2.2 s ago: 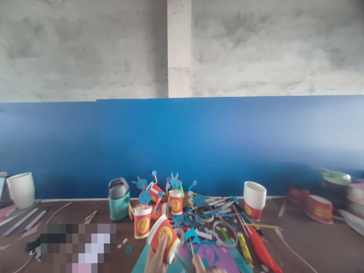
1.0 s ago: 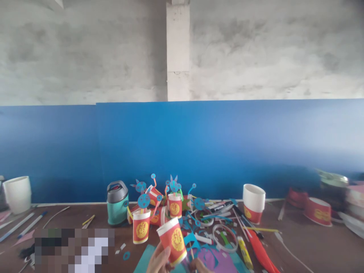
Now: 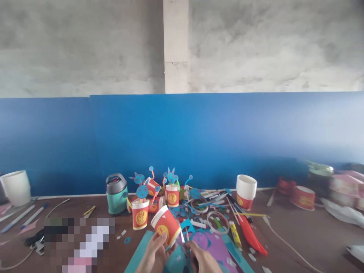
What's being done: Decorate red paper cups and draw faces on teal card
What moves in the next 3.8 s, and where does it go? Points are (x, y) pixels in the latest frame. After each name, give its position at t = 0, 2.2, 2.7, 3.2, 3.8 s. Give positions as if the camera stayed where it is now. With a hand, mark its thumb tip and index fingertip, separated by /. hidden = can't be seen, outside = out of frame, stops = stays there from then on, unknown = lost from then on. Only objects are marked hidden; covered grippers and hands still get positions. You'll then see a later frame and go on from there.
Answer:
red paper cup with yellow emblem: (166, 226) (167, 235) stops
black-handled scissors: (189, 257) (211, 257) stops
bunch of blue, white and yellow straws: hidden (208, 197) (202, 220) (194, 251) (195, 249)
right hand: (190, 272)/(185, 254) (206, 194)/(203, 194) (200, 259)/(200, 268) (230, 214)/(229, 222) (199, 233)/(199, 245)

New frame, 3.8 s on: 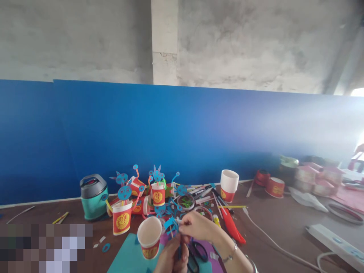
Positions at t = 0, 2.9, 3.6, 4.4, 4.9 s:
bunch of blue, white and yellow straws: (179, 247) (177, 240) (179, 265) (182, 271) (181, 254)
left hand: (179, 232)/(186, 252) (178, 225)/(185, 231) (182, 237)/(185, 246) (188, 245)/(190, 260) (181, 235)/(182, 267)

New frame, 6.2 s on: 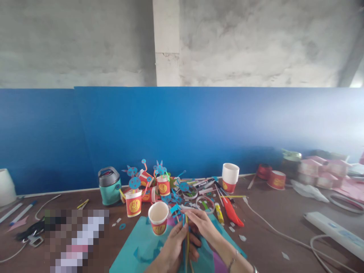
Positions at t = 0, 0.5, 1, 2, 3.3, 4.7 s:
bunch of blue, white and yellow straws: (187, 243) (186, 244) (189, 241) (194, 244) (188, 241) (180, 237)
right hand: (186, 211)/(180, 212) (185, 212)/(181, 214) (191, 206)/(188, 208) (191, 208)/(190, 209) (189, 208)/(186, 209) (202, 236)/(197, 228)

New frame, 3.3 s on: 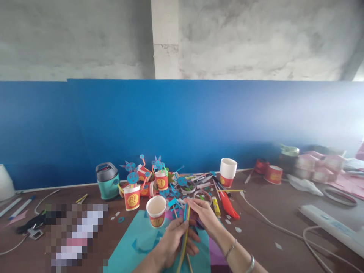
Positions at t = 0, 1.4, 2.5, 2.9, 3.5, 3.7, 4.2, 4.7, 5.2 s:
black-handled scissors: hidden (193, 220) (193, 204) (197, 208) (204, 214) (204, 214) (206, 213) (197, 216) (195, 228)
bunch of blue, white and yellow straws: (185, 234) (177, 229) (182, 233) (179, 230) (178, 229) (178, 229) (177, 230) (177, 228) (178, 227)
left hand: (191, 218)/(193, 223) (185, 212)/(187, 212) (188, 216)/(191, 221) (187, 216)/(191, 216) (188, 216)/(188, 216) (187, 215)/(189, 214) (186, 216)/(187, 215) (183, 212)/(188, 213) (183, 211)/(187, 212)
right hand: (187, 202)/(183, 203) (199, 229)/(194, 221) (188, 204)/(187, 195) unknown

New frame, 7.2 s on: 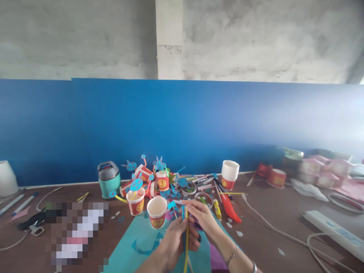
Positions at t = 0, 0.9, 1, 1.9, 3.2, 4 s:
bunch of blue, white and yellow straws: (186, 237) (187, 240) (187, 240) (187, 239) (186, 245) (172, 227)
left hand: (189, 216)/(192, 223) (192, 219)/(195, 227) (192, 219)/(196, 227) (191, 220)/(194, 227) (193, 223)/(193, 226) (185, 210)/(180, 202)
right hand: (186, 205)/(181, 207) (185, 210)/(183, 209) (185, 209)/(182, 209) (186, 210)/(181, 207) (165, 210)/(163, 210) (189, 206)/(185, 213)

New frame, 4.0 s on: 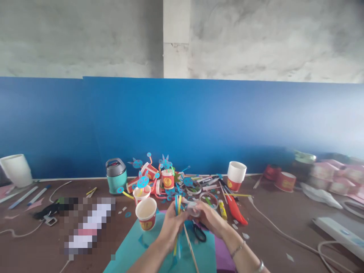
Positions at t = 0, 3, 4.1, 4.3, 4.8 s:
left hand: (191, 209)/(186, 201) (187, 207)/(184, 215) (192, 208)/(190, 209) (192, 209)/(190, 209) (188, 207)/(187, 207)
right hand: (194, 206)/(191, 212) (195, 210)/(192, 214) (196, 213)/(195, 220) (197, 215)/(193, 220) (196, 214)/(194, 217)

